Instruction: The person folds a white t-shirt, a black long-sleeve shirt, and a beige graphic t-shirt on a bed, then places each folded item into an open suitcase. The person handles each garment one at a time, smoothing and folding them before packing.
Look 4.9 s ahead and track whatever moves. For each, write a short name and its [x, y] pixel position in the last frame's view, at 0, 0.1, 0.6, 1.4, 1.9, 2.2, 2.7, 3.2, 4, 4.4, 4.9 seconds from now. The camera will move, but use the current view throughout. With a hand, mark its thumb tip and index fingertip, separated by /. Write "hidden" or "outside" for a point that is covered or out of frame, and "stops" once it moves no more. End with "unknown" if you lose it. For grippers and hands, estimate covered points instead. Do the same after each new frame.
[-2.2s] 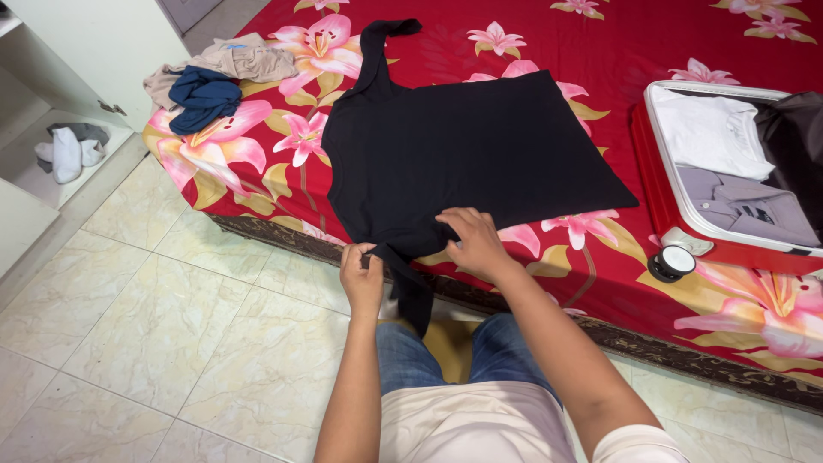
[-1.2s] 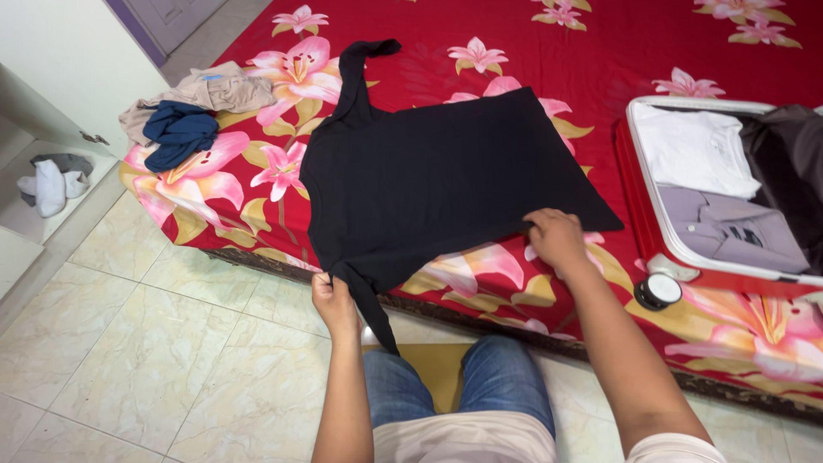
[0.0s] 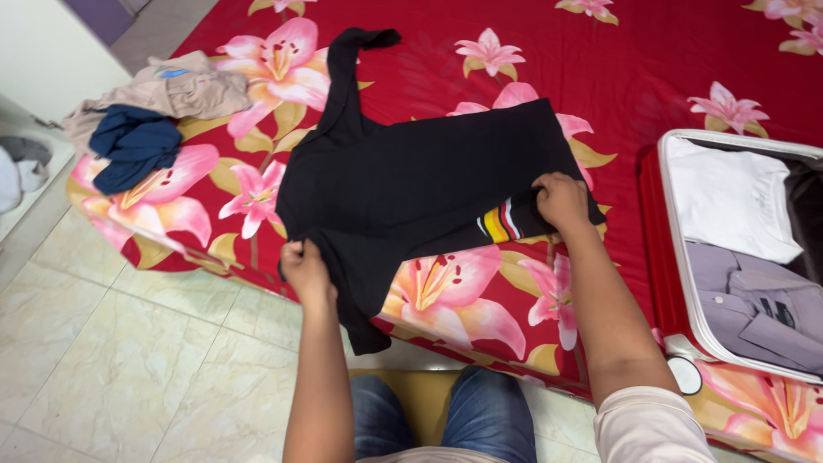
black long-sleeve shirt: [424, 180] [425, 180] [432, 182] [413, 198] [421, 207] [423, 188] [417, 194] [430, 190] stops
left hand: [309, 239]/[305, 246] [302, 239]/[298, 248] [310, 268]/[297, 264] [342, 316]/[340, 316] [342, 287]/[339, 261] [322, 252]/[299, 222] [318, 207]/[310, 202] [318, 204]/[285, 191] [308, 256]/[294, 246] [310, 257]/[284, 237] [311, 259]/[280, 234]
right hand: [543, 190]/[536, 184] [554, 182]/[546, 178] [447, 228]/[442, 219] [371, 316]/[370, 296] [385, 308]/[383, 287] [402, 258]/[413, 238] [491, 116]/[478, 97] [452, 174]/[451, 144] [480, 199]/[474, 184] [474, 200]/[478, 196] [445, 246]/[447, 244]

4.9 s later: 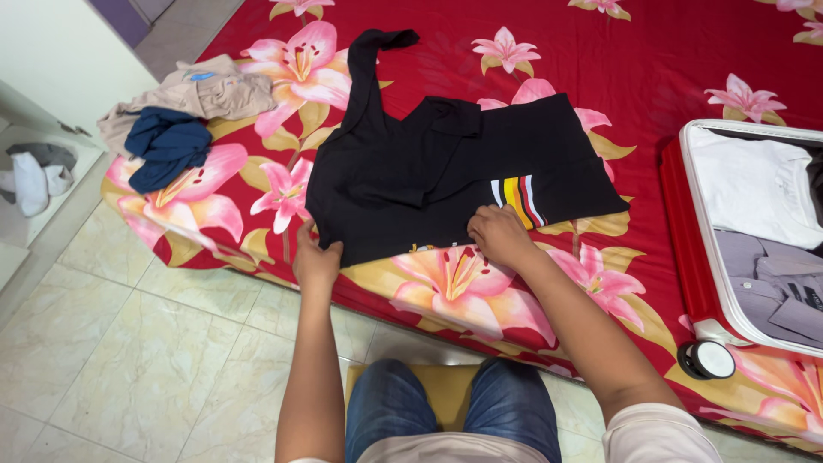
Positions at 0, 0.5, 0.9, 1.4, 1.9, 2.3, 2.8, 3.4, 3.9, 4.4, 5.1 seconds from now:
left hand: [340, 247]/[309, 222] [338, 257]/[318, 236] [344, 267]/[322, 250] [462, 247]/[458, 235] [485, 244]/[460, 220] [480, 238]/[468, 223] [493, 253]/[483, 235] [336, 257]/[319, 253] [320, 257]/[311, 264] [334, 264]/[320, 272] [335, 231]/[327, 228]
right hand: [470, 234]/[472, 232] [491, 243]/[496, 240] [480, 252]/[482, 247] [570, 220]/[569, 219] [588, 194]/[603, 185] [602, 192]/[611, 179] [620, 217]/[630, 201] [459, 258]/[459, 247] [454, 257]/[455, 252] [445, 265]/[447, 254] [442, 208]/[446, 200]

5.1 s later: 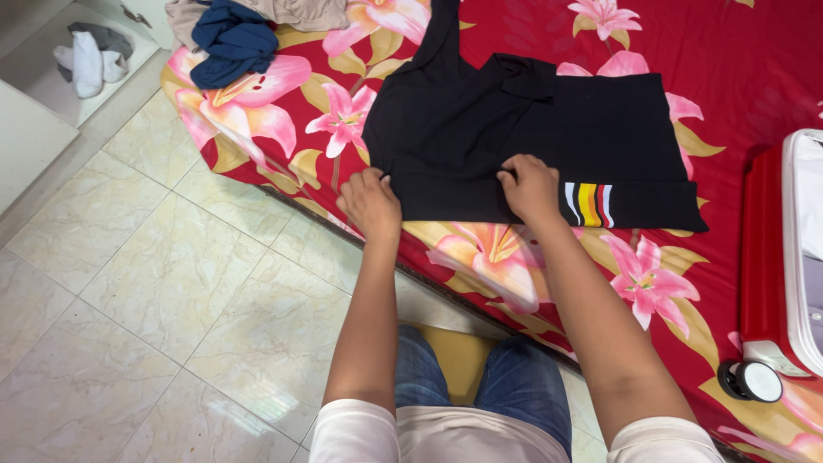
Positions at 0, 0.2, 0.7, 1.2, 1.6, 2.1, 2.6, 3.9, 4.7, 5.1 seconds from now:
black long-sleeve shirt: [521, 145] [524, 140] [522, 150] [512, 146] [523, 147] [518, 155] [525, 162] [515, 156] [511, 159] [518, 160]
left hand: [387, 178]/[380, 173] [384, 176]/[376, 170] [445, 187]/[424, 159] [521, 190]/[525, 166] [546, 197]/[544, 191] [456, 175]/[448, 158] [454, 174]/[440, 147] [435, 204]/[444, 188] [502, 206]/[490, 167] [520, 212]/[510, 173]
right hand: [501, 177]/[507, 169] [502, 180]/[508, 168] [533, 185]/[528, 169] [659, 193]/[658, 185] [622, 196]/[631, 177] [585, 161]/[596, 144] [517, 118]/[519, 100] [657, 197]/[672, 177] [656, 186]/[673, 168] [538, 204]/[547, 175]

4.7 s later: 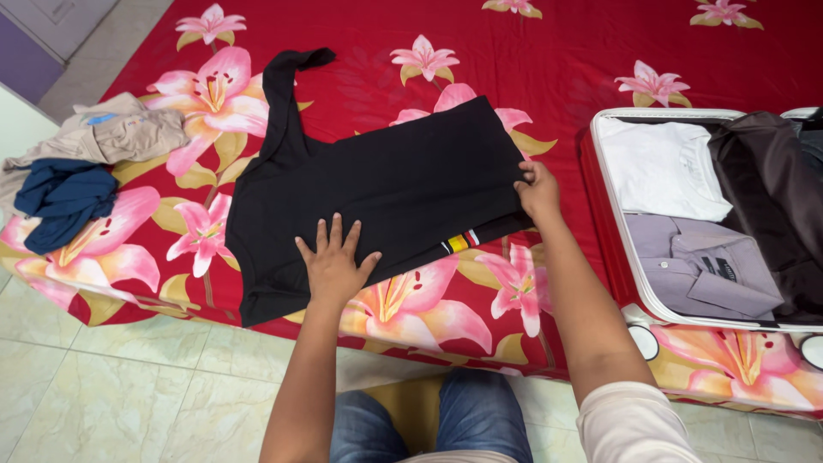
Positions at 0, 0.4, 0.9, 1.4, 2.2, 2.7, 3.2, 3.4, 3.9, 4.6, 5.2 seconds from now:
black long-sleeve shirt: [379, 206] [381, 207] [386, 204] [378, 200] [378, 200] [391, 200] [398, 208] [396, 213] [393, 225] [395, 229] [395, 233]
left hand: [379, 255]/[356, 222] [398, 254]/[378, 221] [386, 247]/[374, 226] [325, 280]/[300, 257] [269, 278]/[262, 272] [294, 226]/[276, 210] [255, 196]/[238, 188] [252, 194]/[246, 195] [272, 248]/[265, 244] [334, 229]/[327, 207] [336, 222]/[331, 214]
right hand: [516, 185]/[523, 165] [415, 239]/[414, 210] [496, 213]/[504, 182] [353, 268]/[347, 238] [353, 269]/[347, 238] [336, 208]/[339, 190] [367, 160]/[362, 139] [374, 156]/[371, 145] [405, 195]/[403, 187] [451, 179]/[445, 160] [463, 147]/[456, 138]

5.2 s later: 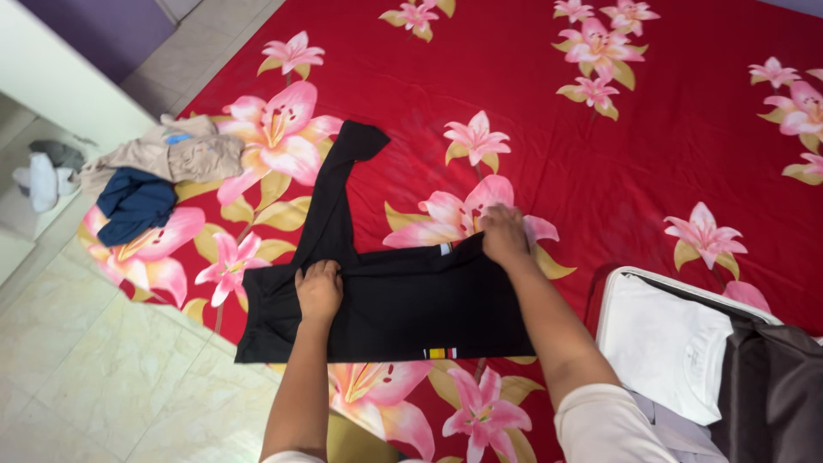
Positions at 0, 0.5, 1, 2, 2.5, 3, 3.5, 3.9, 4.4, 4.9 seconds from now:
black long-sleeve shirt: [392, 302] [384, 306] [370, 306] [378, 304] [377, 307] [385, 313] [383, 307] [386, 308] [395, 317] [402, 314]
left hand: [339, 277]/[337, 268] [307, 287]/[308, 281] [304, 301]/[307, 296] [253, 308]/[249, 296] [265, 299]/[261, 287] [370, 297]/[371, 276] [389, 324]/[385, 274] [387, 323]/[381, 279] [329, 290]/[312, 265] [337, 283]/[322, 256]
right hand: [490, 233]/[485, 220] [524, 285]/[524, 278] [527, 318]/[524, 312] [368, 305]/[369, 288] [364, 315]/[362, 291] [411, 299]/[420, 283] [447, 291]/[469, 266] [511, 282]/[539, 268] [380, 270]/[384, 242] [372, 190]/[380, 164]

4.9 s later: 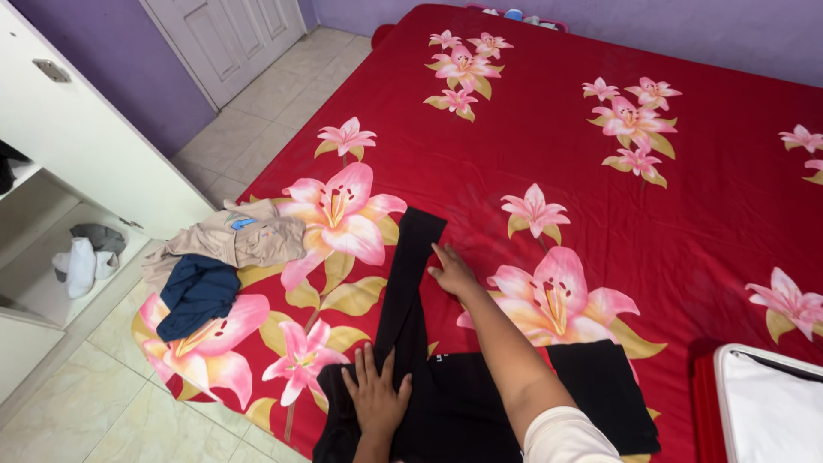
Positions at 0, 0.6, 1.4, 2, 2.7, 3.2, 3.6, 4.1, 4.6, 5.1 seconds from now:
black long-sleeve shirt: [478, 405] [478, 410] [465, 405] [469, 401] [466, 403] [466, 403] [469, 401] [458, 404] [460, 403] [466, 409]
left hand: [408, 374]/[390, 343] [408, 381]/[390, 352] [384, 420]/[391, 401] [411, 443]/[408, 426] [397, 371]/[395, 364] [397, 378]/[382, 369] [327, 401]/[319, 392] [387, 372]/[380, 375] [394, 382]/[383, 375] [448, 428]/[424, 376]
right hand: [430, 269]/[435, 242] [450, 248]/[449, 237] [586, 347]/[584, 337] [592, 381]/[619, 371] [593, 381]/[601, 376] [594, 388]/[598, 381] [592, 386]/[593, 378] [583, 377]/[587, 362] [581, 363]/[583, 346] [535, 378]/[553, 351]

